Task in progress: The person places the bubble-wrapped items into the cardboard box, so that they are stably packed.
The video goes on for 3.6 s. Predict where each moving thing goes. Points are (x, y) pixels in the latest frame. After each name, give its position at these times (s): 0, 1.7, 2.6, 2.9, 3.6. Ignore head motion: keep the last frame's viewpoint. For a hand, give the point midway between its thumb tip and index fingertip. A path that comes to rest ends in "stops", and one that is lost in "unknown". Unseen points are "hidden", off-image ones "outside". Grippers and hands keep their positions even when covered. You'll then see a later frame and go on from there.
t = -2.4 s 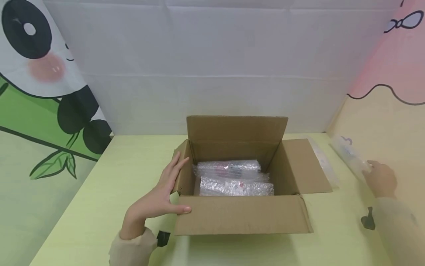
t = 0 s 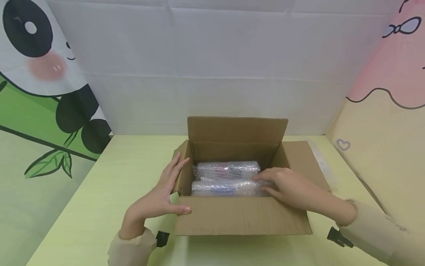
wide bubble-wrapped white item with colored spots: (322, 163) (319, 157) (335, 115) (293, 107) hidden
right hand: (250, 184) (313, 161) (336, 118) (299, 119) unknown

